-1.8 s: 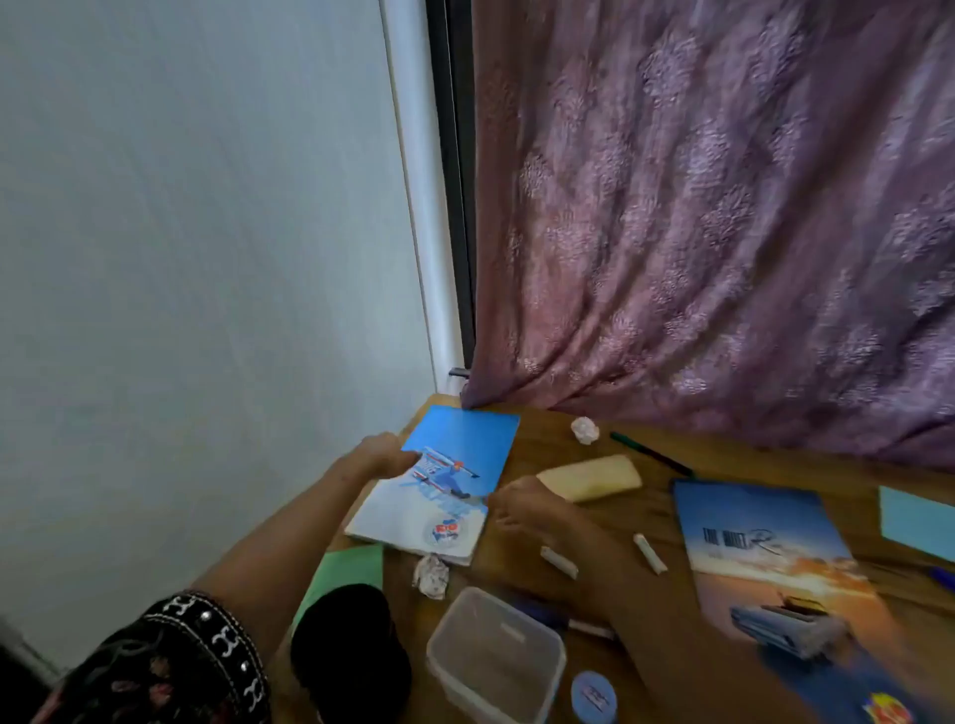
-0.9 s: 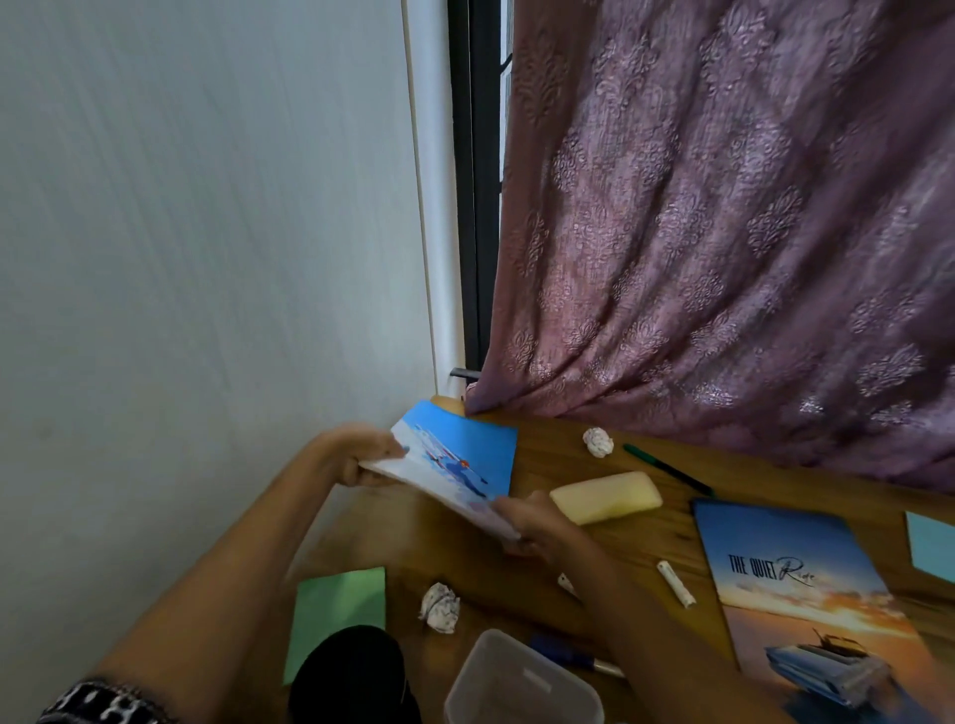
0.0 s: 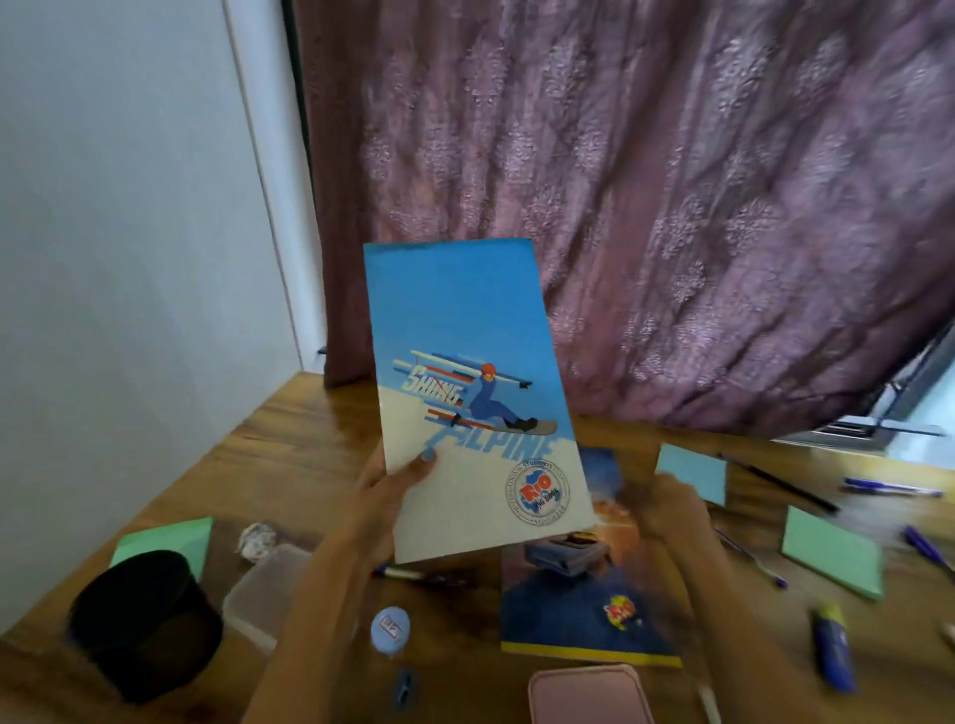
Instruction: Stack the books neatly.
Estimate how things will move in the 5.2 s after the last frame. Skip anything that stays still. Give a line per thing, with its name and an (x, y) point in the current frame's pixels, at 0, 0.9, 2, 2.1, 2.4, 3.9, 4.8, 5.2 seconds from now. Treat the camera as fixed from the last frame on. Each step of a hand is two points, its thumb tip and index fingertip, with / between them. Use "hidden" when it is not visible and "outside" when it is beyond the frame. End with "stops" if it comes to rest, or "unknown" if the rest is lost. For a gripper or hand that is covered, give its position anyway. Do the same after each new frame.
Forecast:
blue and white skiing notebook: (473, 396) (476, 407) (506, 423) (508, 430) (528, 450) hidden hidden hidden
The Quiet Ride notebook with car cover: (585, 570) (585, 570) (618, 439) (618, 446) (629, 471) (663, 456) outside outside
left hand: (433, 459)/(435, 441) (445, 460)/(436, 439) (540, 494)/(548, 469) (536, 500)/(546, 472) (540, 480)/(582, 502) (641, 499)/(637, 482) outside outside
right hand: (605, 489)/(620, 503) (595, 547)/(615, 554) (688, 433)/(690, 385) (683, 446)/(689, 400) (690, 471)/(701, 424) (835, 507)/(846, 508) unknown

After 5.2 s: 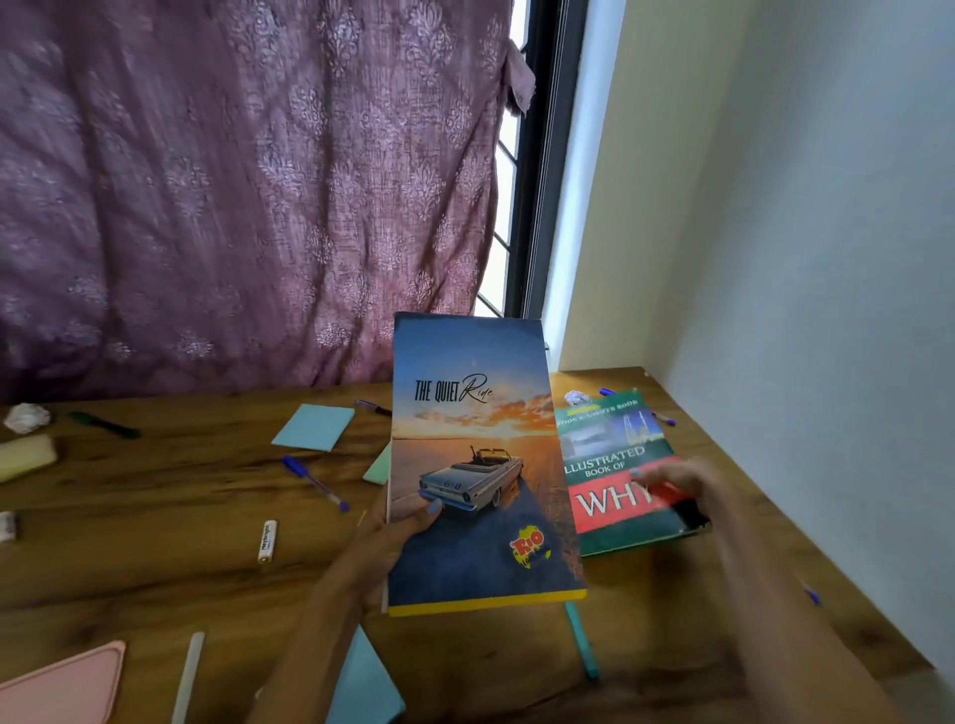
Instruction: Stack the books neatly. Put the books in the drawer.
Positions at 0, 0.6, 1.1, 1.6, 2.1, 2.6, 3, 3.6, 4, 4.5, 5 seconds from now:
The Quiet Ride notebook with car cover: (479, 460) (491, 524) (508, 593) (519, 655) (627, 266) (633, 368) (609, 310) (579, 431) stops
green and red Illustrated Book of Why: (619, 470) (569, 379) (500, 462) (504, 501) (652, 435) (657, 488) (653, 456) (639, 512) (635, 515) stops
left hand: (439, 502)/(442, 484) (459, 495)/(460, 471) (423, 498)/(449, 505) (472, 574)/(463, 531) (584, 513)/(550, 449) (588, 532)/(562, 478) (607, 509)/(569, 479) (606, 540)/(552, 523) (608, 542)/(545, 521) (659, 574)/(634, 572) outside
right hand: (623, 489)/(640, 497) (627, 386)/(625, 389) (558, 467)/(580, 439) (573, 516)/(592, 479) (682, 482)/(704, 446) (672, 518)/(688, 478) (679, 482)/(685, 457) (660, 513)/(677, 508) (656, 508)/(686, 502) (746, 540)/(746, 557) outside

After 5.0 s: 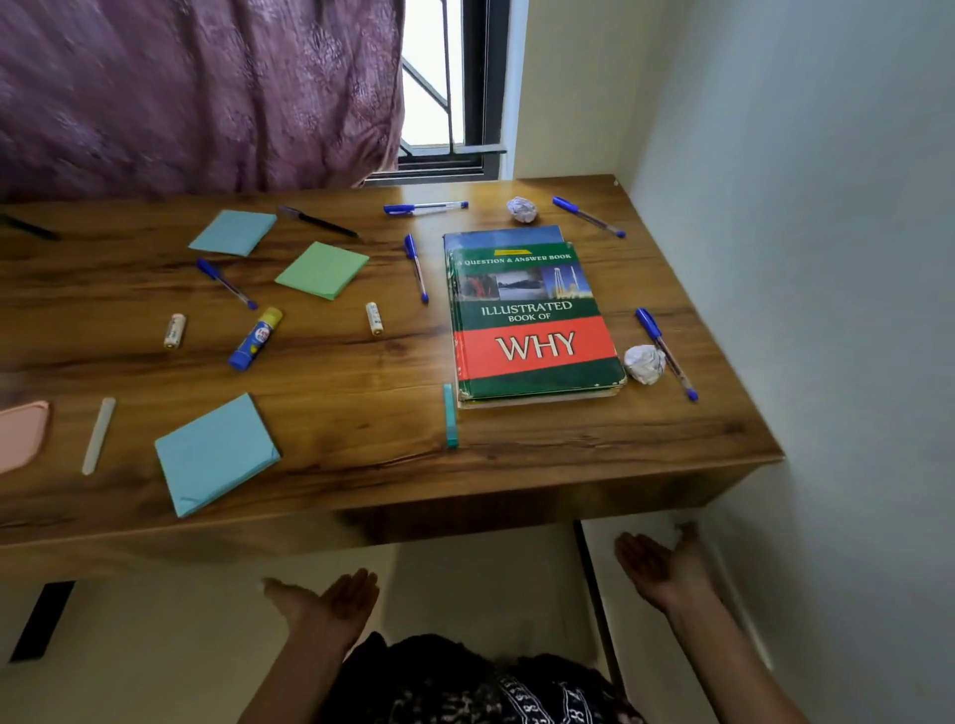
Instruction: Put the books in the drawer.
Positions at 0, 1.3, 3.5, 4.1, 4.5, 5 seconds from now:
The Quiet Ride notebook with car cover: (503, 236) (503, 236) (503, 236) (503, 236) (506, 237) (517, 183)
green and red Illustrated Book of Why: (530, 318) (530, 318) (530, 318) (530, 318) (525, 316) (541, 272)
wooden desk drawer: (477, 519) (436, 567) (398, 593) stops
left hand: (273, 572)/(356, 577) (232, 678)/(341, 639) (250, 573)/(223, 539) (488, 309)/(460, 338) (492, 267)/(461, 306) (519, 261)/(474, 274)
right hand: (679, 521)/(632, 536) (736, 610)/(642, 588) (727, 532)/(735, 518) (548, 311)/(589, 302) (541, 293)/(592, 302) (562, 252)/(580, 289)

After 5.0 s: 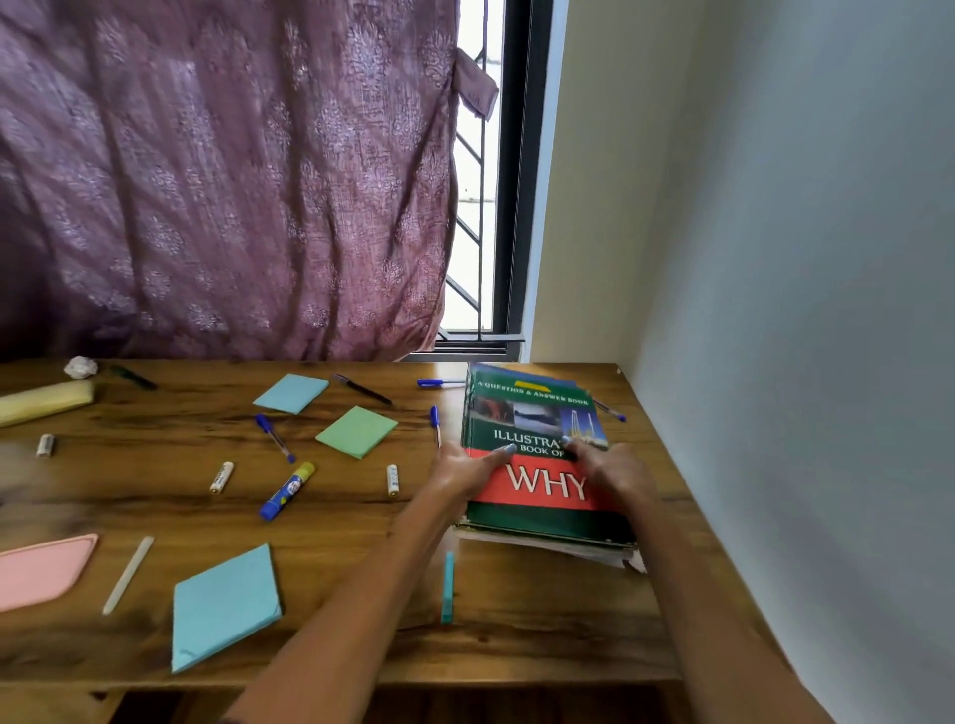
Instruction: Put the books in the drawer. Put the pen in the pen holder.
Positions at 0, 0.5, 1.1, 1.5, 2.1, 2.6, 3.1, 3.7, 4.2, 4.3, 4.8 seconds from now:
The Quiet Ride notebook with car cover: (525, 373) (587, 461) hidden hidden (569, 671) (565, 668) (565, 668) (565, 668) hidden hidden hidden
green and red Illustrated Book of Why: (540, 452) (625, 707) outside outside outside outside outside outside hidden hidden hidden
left hand: (517, 445)/(479, 452) outside outside outside outside outside outside outside outside outside outside
right hand: (559, 436)/(578, 468) (680, 698)/(707, 693) outside outside outside outside outside outside outside outside outside

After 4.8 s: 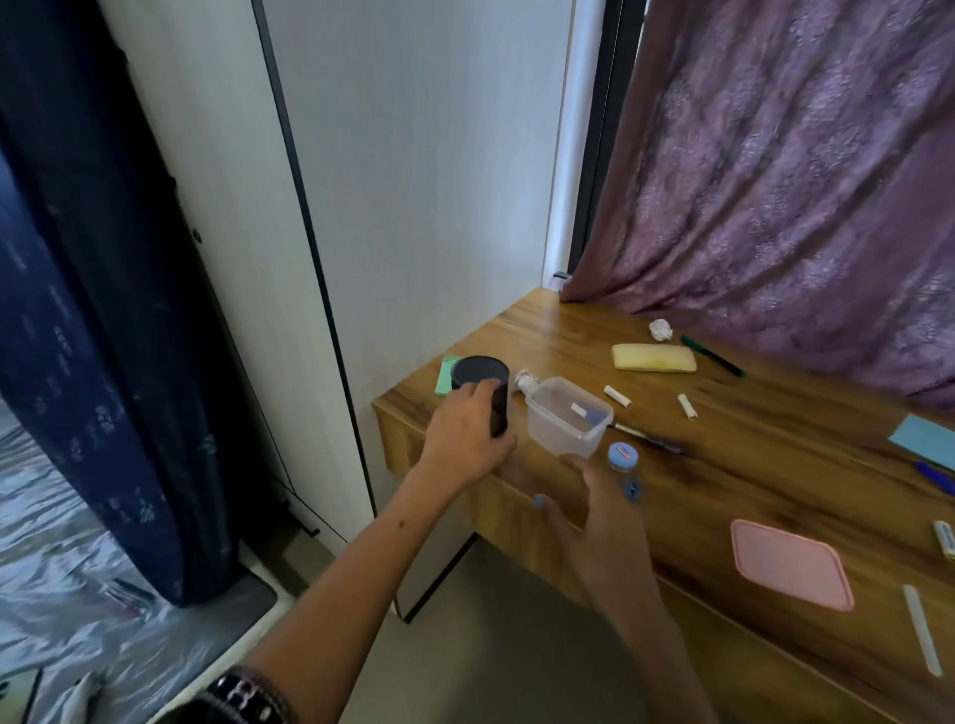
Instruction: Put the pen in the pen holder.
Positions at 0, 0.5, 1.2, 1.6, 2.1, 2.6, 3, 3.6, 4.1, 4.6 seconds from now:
black mesh pen holder: (482, 391) (481, 396) (477, 352) (512, 404) (630, 497) (694, 516) (695, 510) (692, 511) (700, 493) (695, 429)
blue-capped pen with cream barrel: (642, 436) (642, 436) (642, 436) (642, 436) (642, 436) (642, 436) (622, 423) (713, 425) (708, 444) (689, 402)
left hand: (518, 426)/(497, 372) (505, 402)/(494, 342) (476, 387)/(477, 345) (497, 451)/(518, 398) (622, 535)/(634, 476) (699, 550)/(695, 475) (714, 546)/(690, 465) (702, 550)/(690, 467) (715, 535)/(700, 455) (723, 472)/(697, 401)
right hand: (533, 484)/(563, 442) (480, 418)/(498, 381) (459, 345)/(517, 307) (487, 419)/(537, 358) (631, 529)/(652, 467) (674, 442)/(670, 425) (643, 427)/(631, 414) (701, 448)/(706, 357) (693, 422)/(699, 381) (714, 367)/(724, 355)

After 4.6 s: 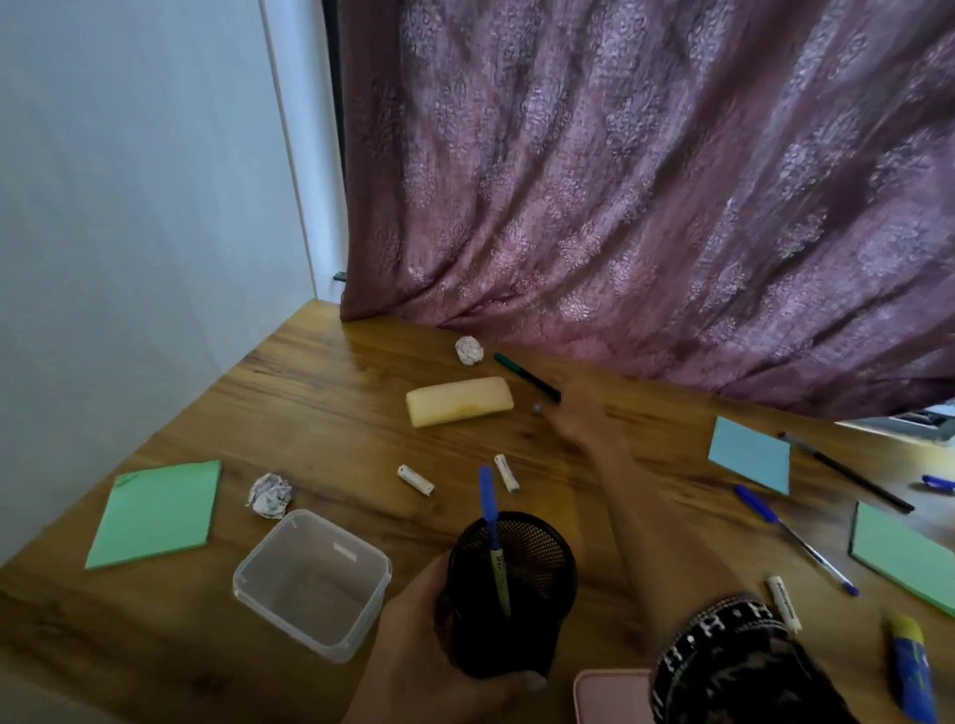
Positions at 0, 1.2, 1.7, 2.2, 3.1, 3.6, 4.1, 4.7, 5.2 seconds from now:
black mesh pen holder: (507, 594) (595, 604) (654, 659) (713, 701) (624, 700) (410, 561) (388, 566) (535, 674) (657, 668)
blue-capped pen with cream barrel: (495, 545) (608, 545) (666, 568) (726, 604) (640, 626) (411, 504) (382, 506) (580, 578) (691, 610)
green-capped pen: (528, 378) (646, 515) (662, 623) (720, 660) (612, 627) (395, 501) (376, 508) (556, 605) (658, 608)
flat white stick: hidden hidden hidden outside (648, 706) (415, 566) (387, 572) (541, 705) (663, 671)
small blue pencil sharpener: (436, 672) (436, 672) (436, 672) (436, 672) (436, 672) (436, 672) (449, 656) (559, 670) hidden
left hand: (552, 703)/(506, 544) (626, 706)/(596, 562) outside/(650, 625) outside/(709, 685) outside/(625, 650) (461, 685)/(419, 529) (434, 683)/(396, 545) outside/(559, 627) outside/(647, 621)
right hand: (535, 404)/(544, 382) (615, 551)/(652, 439) (737, 584)/(735, 532) outside/(793, 695) (671, 628)/(650, 587) (497, 631)/(476, 598) (456, 646)/(451, 638) (564, 670)/(544, 644) (823, 570)/(815, 564)

